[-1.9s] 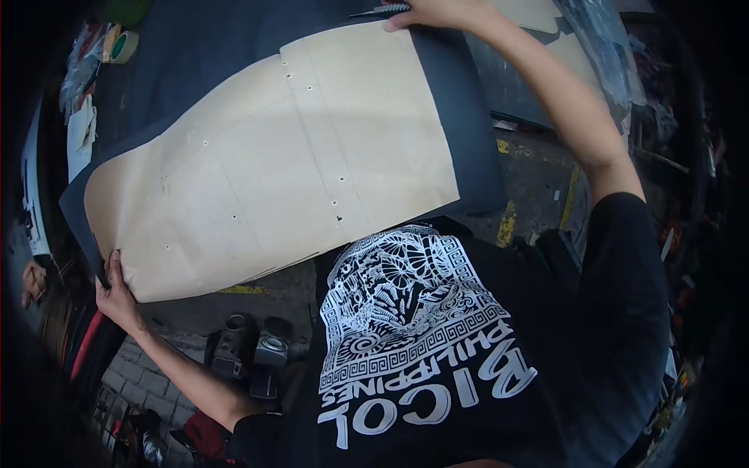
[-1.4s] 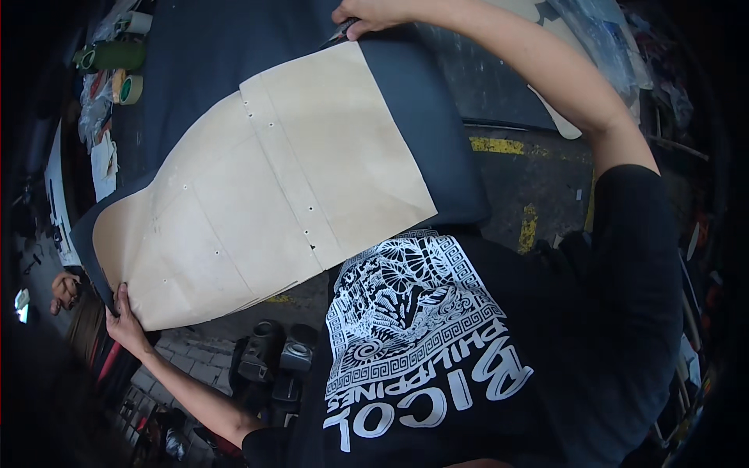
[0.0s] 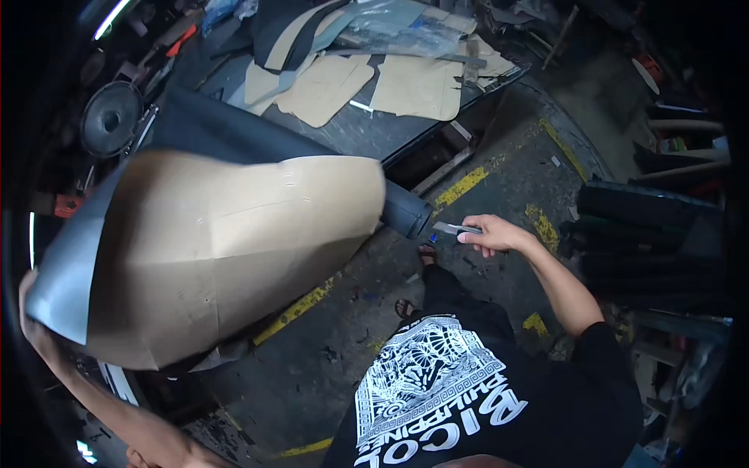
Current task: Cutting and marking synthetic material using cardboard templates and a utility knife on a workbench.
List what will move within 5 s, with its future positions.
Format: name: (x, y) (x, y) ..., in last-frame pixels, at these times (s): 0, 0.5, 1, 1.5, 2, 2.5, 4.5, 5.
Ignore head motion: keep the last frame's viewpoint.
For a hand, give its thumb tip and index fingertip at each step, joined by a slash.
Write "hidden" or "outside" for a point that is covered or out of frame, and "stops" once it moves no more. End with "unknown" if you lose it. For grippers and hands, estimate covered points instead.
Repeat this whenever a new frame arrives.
utility knife with red end: (461, 230) (499, 212) (536, 180) (454, 39) hidden hidden hidden (408, 42)
large cardboard template: (228, 252) (322, 42) (358, 40) (368, 40) hidden hidden hidden hidden
large cut piece of dark synthetic leather: (68, 275) (300, 244) (371, 112) (387, 86) (419, 31) (430, 43) hidden hidden
right hand: (457, 242)/(463, 241) (495, 218)/(497, 220) (530, 175)/(529, 180) (451, 31)/(441, 39) (481, 24)/(453, 26) (494, 51)/(479, 59) unknown

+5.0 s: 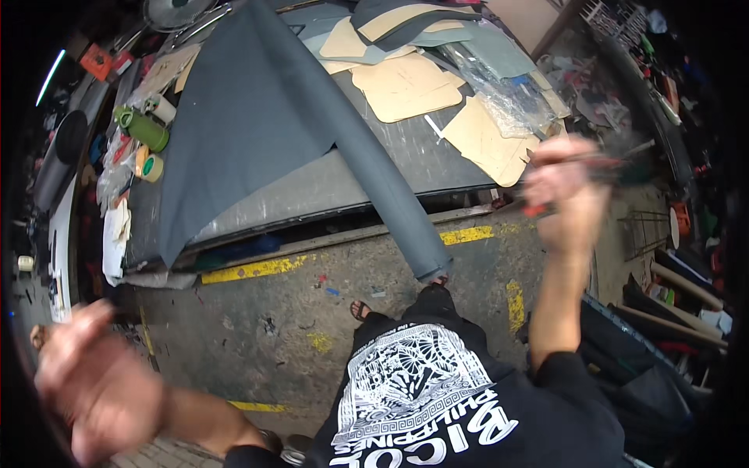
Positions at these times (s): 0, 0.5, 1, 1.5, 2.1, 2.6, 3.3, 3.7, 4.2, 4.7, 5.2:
utility knife with red end: (579, 173) (460, 272) (436, 318) (442, 303) (486, 212) (373, 49) (380, 50) (387, 47) (295, 133) (301, 145) (292, 142)
roll of dark grey synthetic leather: (293, 117) (303, 115) (298, 126) (301, 116) (310, 137) (296, 143) (296, 128) (284, 124) (193, 110) stops
small rounded cardboard template: hidden hidden hidden hidden (348, 40) (348, 40) (357, 43) (350, 35) (257, 96) (229, 175) (231, 172)
left hand: (92, 371)/(100, 304) (306, 252)/(305, 243) (189, 227)/(184, 227) (199, 188)/(183, 189) (195, 200)/(177, 200) (191, 214)/(176, 220) (200, 205)/(184, 210) (198, 203)/(182, 208) (252, 138)/(244, 131) (211, 197)/(198, 187) (232, 185)/(214, 177)
right hand: (555, 184)/(555, 175) (443, 263)/(441, 259) (439, 284)/(420, 293) (447, 282)/(439, 283) (463, 198)/(466, 202) (365, 56)/(375, 56) (378, 57)/(385, 55) (378, 42)/(380, 42) (278, 140)/(287, 133) (289, 156)/(301, 151) (283, 153)/(293, 146)

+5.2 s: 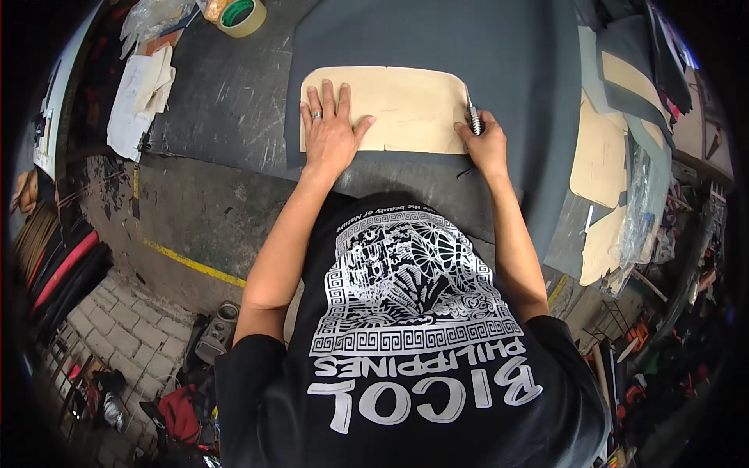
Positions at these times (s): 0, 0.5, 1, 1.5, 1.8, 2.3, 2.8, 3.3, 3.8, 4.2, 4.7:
utility knife with red end: (474, 119) (367, 67) (323, 53) (490, 72) (507, 108) (480, 215) (472, 125) (562, 183) (516, 243) (516, 252) hidden
roll of dark grey synthetic leather: (468, 47) (468, 47) (468, 47) (468, 47) (468, 47) (468, 47) (468, 47) (609, 77) (573, 116) (561, 112) (468, 149)
small rounded cardboard template: (386, 110) (384, 116) (381, 113) (391, 110) (398, 113) (400, 109) (393, 113) (430, 53) (618, 63) (604, 49) (512, 93)
small cut piece of dark synthetic leather: hidden hidden hidden hidden hidden hidden (461, 82) (438, 110) (627, 97) (633, 90) hidden
left hand: (371, 119)/(341, 86) (366, 117)/(342, 81) (368, 119)/(341, 84) (365, 117)/(341, 83) (356, 114)/(339, 79) (350, 103)/(327, 60) (334, 108)/(314, 81) outside (602, 40)/(591, 16) (587, 32)/(578, 26) (463, 44)/(456, 43)
right hand: (458, 125)/(470, 121) (375, 73)/(380, 64) (334, 59)/(336, 52) (494, 78)/(497, 68) (500, 106)/(510, 111) (474, 211)/(482, 217) (454, 137)/(471, 137) (544, 174)/(551, 185) (487, 257)/(521, 247) (511, 258)/(496, 247) (493, 309)/(480, 308)

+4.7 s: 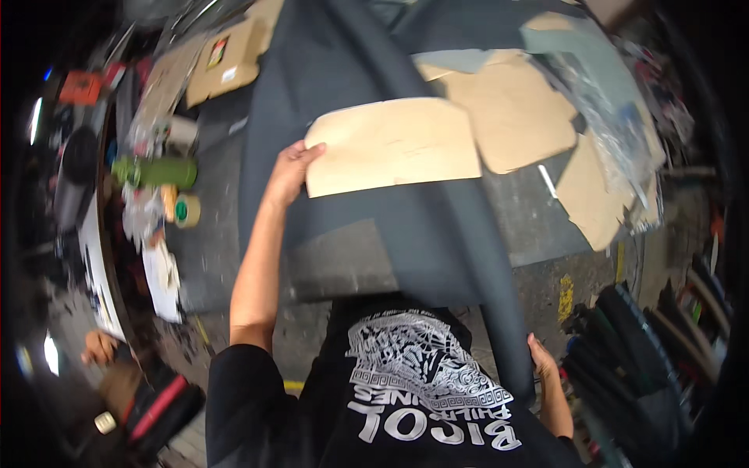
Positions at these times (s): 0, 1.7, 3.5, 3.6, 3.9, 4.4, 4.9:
utility knife with red end: hidden (373, 183) (253, 203) (243, 206) (227, 212) (265, 184) (386, 131)
roll of dark grey synthetic leather: (398, 216) (324, 117) (300, 131) stops
small rounded cardboard template: (393, 145) (398, 170) (330, 215) (329, 214) (330, 214) (334, 212) (329, 206)
left hand: (324, 144)/(326, 144) (245, 163)/(248, 150) (283, 238)/(257, 221) (284, 237)/(251, 221) stops
right hand: (521, 337)/(514, 340) (362, 202)/(363, 161) (258, 211)/(263, 198) (245, 208)/(248, 197) (232, 213)/(233, 205) (271, 185)/(273, 176) (381, 139)/(390, 129)

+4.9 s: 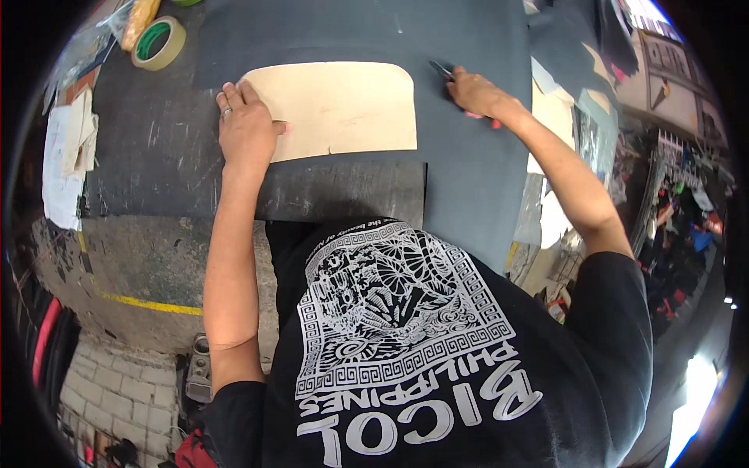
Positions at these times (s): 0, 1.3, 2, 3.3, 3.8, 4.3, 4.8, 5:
utility knife with red end: (454, 80) (507, 175) (487, 220) (554, 157) (556, 86) (563, 89) (584, 100) (484, 78)
roll of dark grey synthetic leather: (439, 35) (552, 122) (483, 85) (394, 91) (381, 82) (383, 82) (429, 35) (429, 35)
small rounded cardboard template: (328, 110) (597, 48) (539, 30) stops
small rounded cardboard template: hidden hidden hidden (593, 91) (571, 73) (602, 98) (489, 78) (385, 108)
small cut piece of dark synthetic leather: hidden (533, 41) (530, 65) (530, 65) (530, 65) hidden hidden hidden
left hand: (280, 125)/(239, 84) (578, 0)/outside outside (192, 103)/(148, 106) (153, 84)/(159, 106) (207, 68)/(180, 84) (314, 69)/(272, 43) (317, 104)/(276, 76)
right hand: (447, 83)/(457, 79) (496, 189)/(502, 176) (461, 249)/(498, 212) (552, 143)/(546, 143) (572, 80)/(569, 78) (620, 110)/(622, 120) (559, 82)/(561, 75) (459, 70)/(464, 72)

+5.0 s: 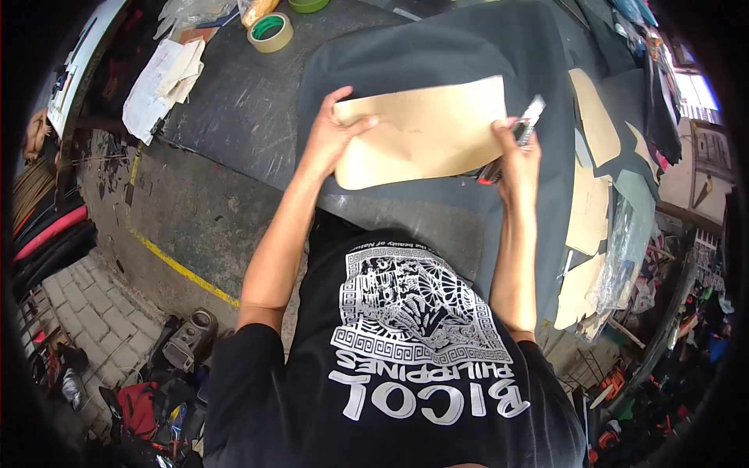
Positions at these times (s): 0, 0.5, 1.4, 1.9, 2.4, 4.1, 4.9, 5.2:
utility knife with red end: (517, 135) (471, 145) (323, 92) (368, 99) (496, 144) (669, 230) (554, 199) (545, 220)
roll of dark grey synthetic leather: (468, 58) (468, 58) (468, 58) (468, 58) (468, 58) (468, 58) (535, 138) (535, 152)
small rounded cardboard template: (421, 132) (383, 146) (384, 149) (385, 141) (399, 145) (376, 91) (293, 76) (300, 120)
left hand: (374, 120)/(351, 90) (382, 148)/(371, 120) (372, 150)/(337, 119) (375, 155)/(338, 123) (372, 152)/(344, 116) (362, 71)/(359, 69) (301, 86)/(306, 83) (326, 138)/(335, 109)
right hand: (497, 122)/(502, 127) (448, 154)/(464, 157) (335, 100)/(336, 90) (385, 106)/(381, 98) (492, 141)/(498, 142) (655, 209)/(654, 209) (537, 209)/(561, 191) (528, 235)/(555, 214)

